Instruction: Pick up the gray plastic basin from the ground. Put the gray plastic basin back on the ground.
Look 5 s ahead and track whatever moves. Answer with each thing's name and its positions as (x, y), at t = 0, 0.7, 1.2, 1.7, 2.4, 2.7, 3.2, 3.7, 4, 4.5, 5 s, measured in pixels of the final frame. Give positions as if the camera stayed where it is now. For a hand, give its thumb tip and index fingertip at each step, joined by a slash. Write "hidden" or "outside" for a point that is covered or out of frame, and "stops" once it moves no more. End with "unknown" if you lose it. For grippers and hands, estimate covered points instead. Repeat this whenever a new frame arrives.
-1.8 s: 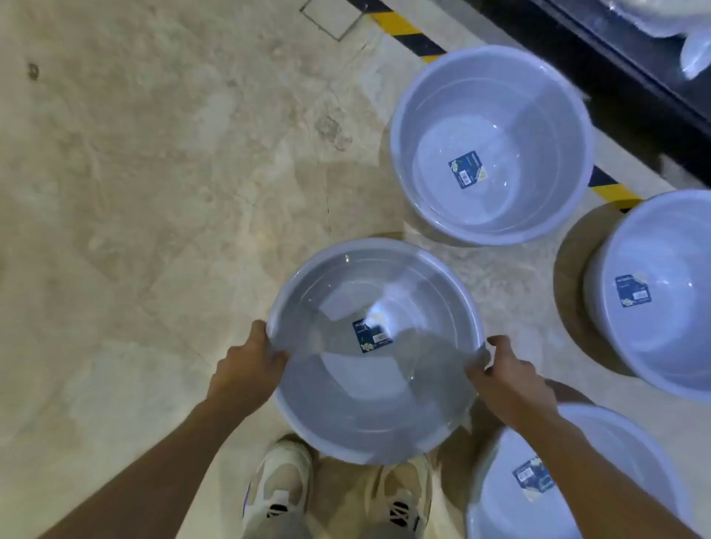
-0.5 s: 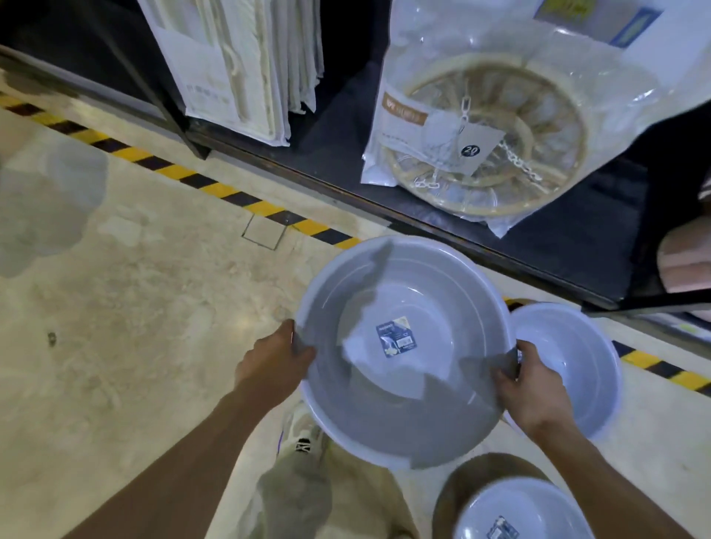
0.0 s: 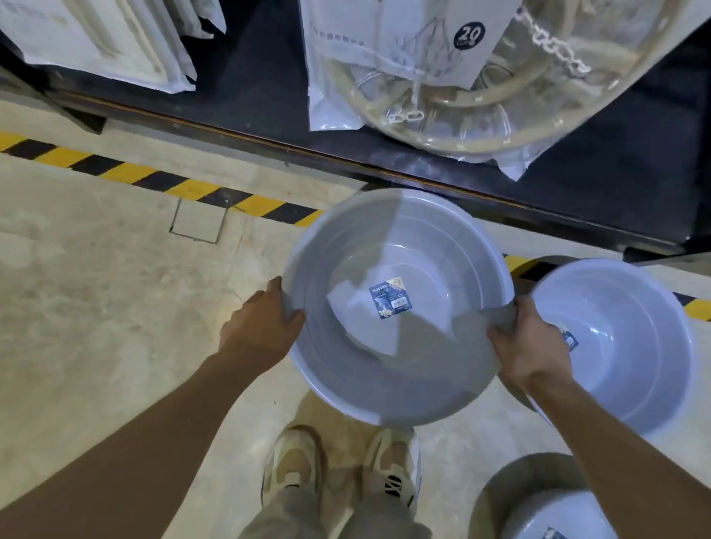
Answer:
gray plastic basin: (398, 306) (385, 303) (413, 292) (606, 328) outside (634, 363) (598, 350) outside outside outside outside
left hand: (302, 306)/(282, 287) (306, 304)/(288, 297) (318, 285)/(299, 275) (486, 265)/(460, 241) (646, 312)/(627, 280) (577, 298)/(570, 275) (546, 290)/(542, 270) outside outside (610, 521)/(606, 498) (604, 524)/(618, 515)
right hand: (496, 328)/(510, 311) (465, 326)/(474, 318) (512, 323)/(523, 305) outside outside (690, 453)/(695, 456) (643, 427)/(650, 433) outside outside outside outside

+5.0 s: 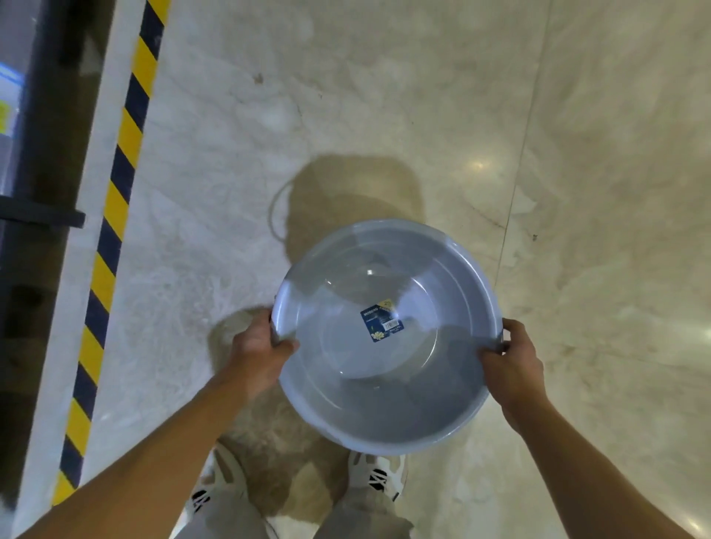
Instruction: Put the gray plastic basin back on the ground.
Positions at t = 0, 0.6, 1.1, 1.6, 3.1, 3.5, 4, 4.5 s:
gray plastic basin: (387, 336) hidden hidden hidden outside outside outside outside

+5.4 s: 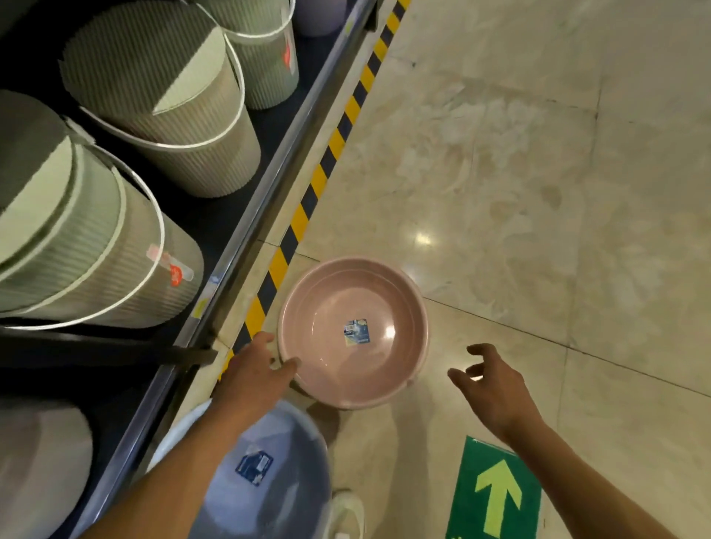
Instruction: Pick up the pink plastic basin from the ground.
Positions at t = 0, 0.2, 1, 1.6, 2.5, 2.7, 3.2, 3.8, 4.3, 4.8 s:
pink plastic basin: (353, 331) (353, 331) (380, 318) outside hidden hidden hidden outside outside outside
left hand: (299, 358)/(275, 336) (302, 329)/(277, 317) (310, 325)/(302, 310) (612, 358)/(629, 328) outside outside outside outside outside outside
right hand: (449, 367)/(469, 348) (426, 339)/(448, 328) (444, 338)/(458, 325) outside unknown

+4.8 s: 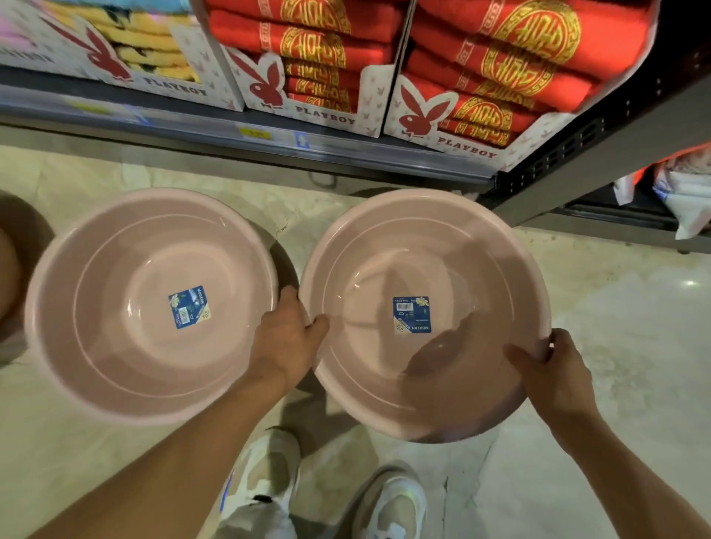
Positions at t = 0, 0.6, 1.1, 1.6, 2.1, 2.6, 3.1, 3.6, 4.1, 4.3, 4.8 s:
pink plastic basin: (424, 315) (138, 300) (162, 297) (141, 303) outside outside outside outside outside outside hidden
left hand: (326, 311)/(306, 309) outside (66, 360)/(38, 379) (50, 383)/(39, 399) outside outside outside outside outside outside unknown
right hand: (510, 347)/(528, 345) (311, 286)/(325, 269) (260, 275)/(274, 256) (229, 258)/(237, 230) outside outside outside outside outside outside unknown

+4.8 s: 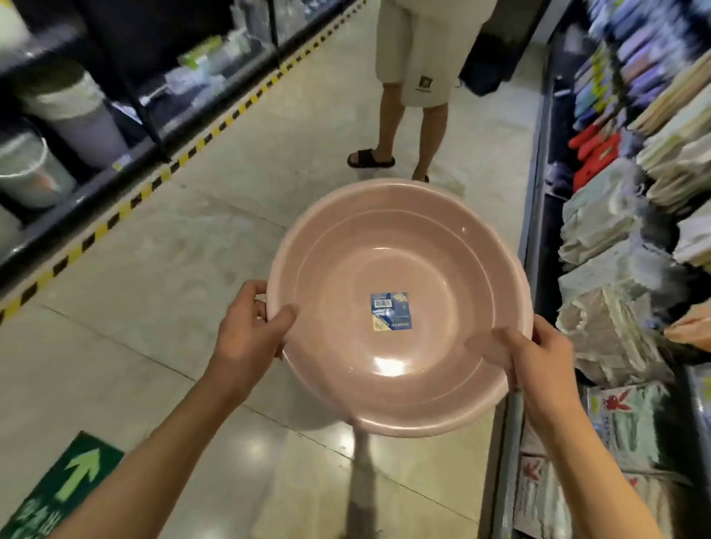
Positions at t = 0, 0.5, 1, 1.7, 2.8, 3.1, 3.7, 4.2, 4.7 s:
pink plastic basin: (399, 307) outside hidden outside outside outside outside stops
right hand: (492, 341)/(490, 328) (31, 76)/(14, 51) outside outside outside outside outside outside outside

